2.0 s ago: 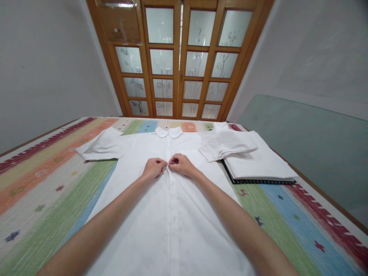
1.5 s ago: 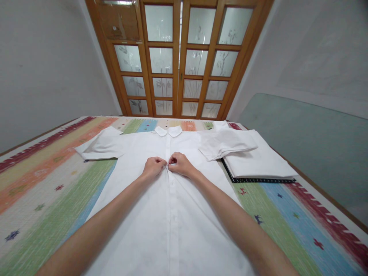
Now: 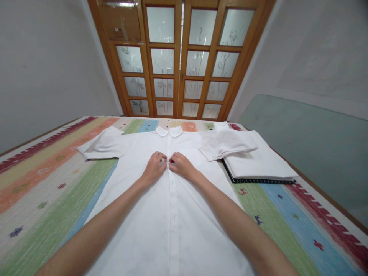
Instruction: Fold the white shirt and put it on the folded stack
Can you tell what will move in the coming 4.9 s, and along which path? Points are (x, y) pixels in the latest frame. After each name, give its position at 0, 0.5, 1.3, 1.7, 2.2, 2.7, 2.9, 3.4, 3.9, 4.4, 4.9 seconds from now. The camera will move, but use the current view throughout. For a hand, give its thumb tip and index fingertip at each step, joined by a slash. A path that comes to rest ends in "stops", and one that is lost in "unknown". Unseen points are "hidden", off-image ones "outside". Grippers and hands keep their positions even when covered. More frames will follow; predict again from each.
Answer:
left hand: (165, 163)/(168, 161) (165, 165)/(169, 166) (164, 170)/(166, 162) (167, 183)/(175, 179) (169, 191)/(178, 186) (169, 190)/(179, 184) (169, 191)/(179, 184) (171, 193)/(179, 186) stops
right hand: (170, 164)/(170, 165) (172, 163)/(171, 164) (168, 163)/(166, 158) (169, 159)/(166, 153) (167, 149)/(167, 143) (164, 143)/(167, 137) (164, 142)/(167, 137) (166, 137)/(167, 133) (165, 135)/(170, 131) (163, 136)/(165, 132) (165, 135)/(173, 131)

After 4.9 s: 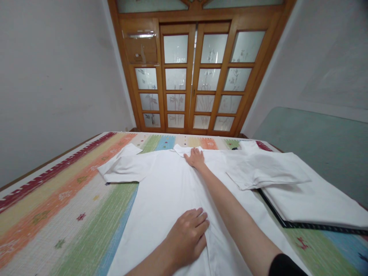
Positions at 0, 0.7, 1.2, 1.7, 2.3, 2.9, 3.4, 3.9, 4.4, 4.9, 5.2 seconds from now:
white button-up shirt: (202, 219) (202, 219) (202, 219) (202, 219) (202, 219) (202, 219) (202, 219) (200, 217) (200, 218) (198, 213) (196, 211)
left hand: (205, 237)/(213, 225) (206, 237)/(213, 224) (204, 236)/(212, 226) (204, 235)/(210, 231) (204, 240)/(201, 226) outside/(206, 245) outside/(210, 256) outside/(211, 258) unknown
right hand: (185, 154)/(192, 149) (183, 157)/(182, 150) (183, 157)/(184, 151) (188, 177)/(188, 167) (209, 231)/(199, 208) outside outside outside outside outside (200, 221)/(209, 231)

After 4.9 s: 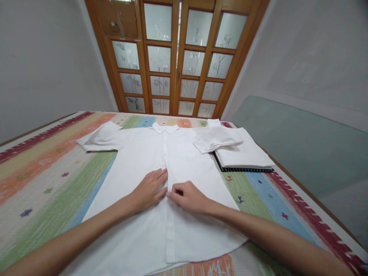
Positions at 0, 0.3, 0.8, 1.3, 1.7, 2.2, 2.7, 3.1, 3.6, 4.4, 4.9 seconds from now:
left hand: (166, 189)/(170, 175) (166, 180)/(169, 175) (167, 176)/(167, 175) (166, 175)/(165, 181) (167, 174)/(164, 181) (167, 173)/(167, 175) (168, 173)/(165, 173) (170, 173)/(165, 175) (170, 174)/(165, 176) (166, 173)/(165, 175) (167, 173)/(165, 176)
right hand: (168, 194)/(176, 202) (164, 170)/(170, 174) (170, 175)/(171, 177) (171, 175)/(171, 176) (170, 175)/(170, 176) stops

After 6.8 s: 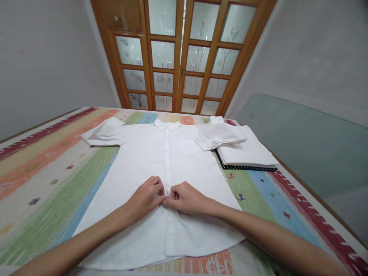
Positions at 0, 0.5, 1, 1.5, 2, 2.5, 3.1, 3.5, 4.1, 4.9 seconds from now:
left hand: (165, 196)/(163, 197) (167, 196)/(169, 198) (169, 197)/(168, 201) (169, 195)/(169, 197) (170, 195)/(168, 196) (171, 194)/(167, 201) (172, 196)/(166, 206) (171, 200)/(167, 202) stops
right hand: (166, 202)/(174, 203) (177, 199)/(173, 197) (177, 198)/(172, 198) (174, 195)/(171, 199) (175, 194)/(171, 197) (175, 195)/(171, 196) (170, 201)/(170, 197) (173, 198)/(169, 197) (173, 194)/(168, 197) (172, 198)/(172, 198)

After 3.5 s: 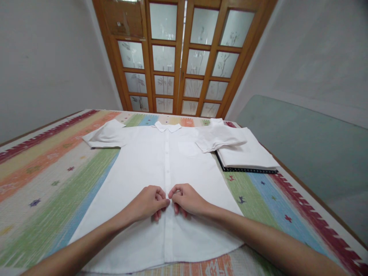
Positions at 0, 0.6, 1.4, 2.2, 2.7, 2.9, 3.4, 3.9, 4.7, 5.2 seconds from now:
left hand: (171, 202)/(166, 204) (170, 202)/(165, 205) (166, 204)/(167, 204) (164, 198)/(163, 203) (159, 198)/(167, 199) (157, 187)/(162, 175) (128, 154)/(126, 150) (162, 152)/(162, 147) (172, 165)/(174, 155) (172, 163)/(173, 151)
right hand: (172, 200)/(168, 200) (172, 197)/(167, 199) (172, 201)/(171, 201) (172, 198)/(171, 201) (171, 205)/(174, 208) (162, 213)/(160, 196) (161, 236)/(154, 200) (179, 188)/(170, 178) (207, 148)/(205, 147) (192, 129)/(192, 130)

